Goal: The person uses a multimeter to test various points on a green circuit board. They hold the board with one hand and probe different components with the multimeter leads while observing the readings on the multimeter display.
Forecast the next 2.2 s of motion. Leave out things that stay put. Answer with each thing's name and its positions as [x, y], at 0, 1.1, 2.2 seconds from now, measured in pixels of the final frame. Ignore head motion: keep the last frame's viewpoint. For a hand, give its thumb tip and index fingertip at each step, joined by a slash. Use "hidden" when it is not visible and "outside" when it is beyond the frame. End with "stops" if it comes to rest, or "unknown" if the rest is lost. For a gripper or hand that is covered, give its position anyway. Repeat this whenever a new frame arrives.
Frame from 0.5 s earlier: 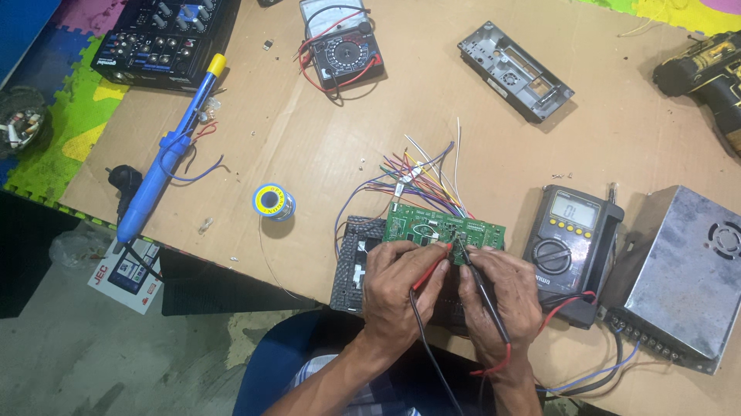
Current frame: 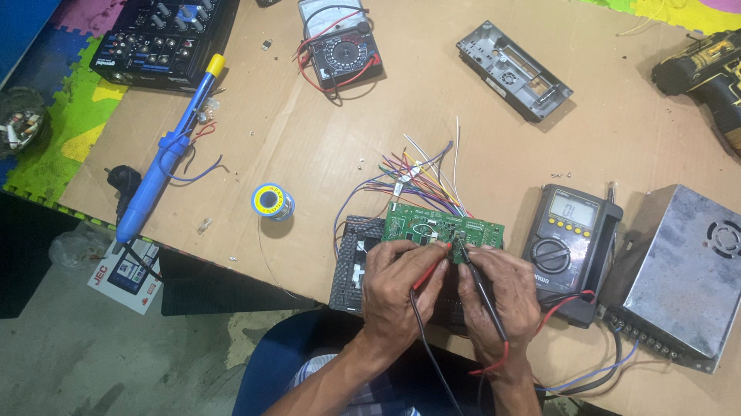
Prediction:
black multimeter probe: [483, 294] [494, 291] [507, 272]
right hand: [464, 266]/[471, 256] [462, 259]/[470, 246] [471, 252]/[467, 239]

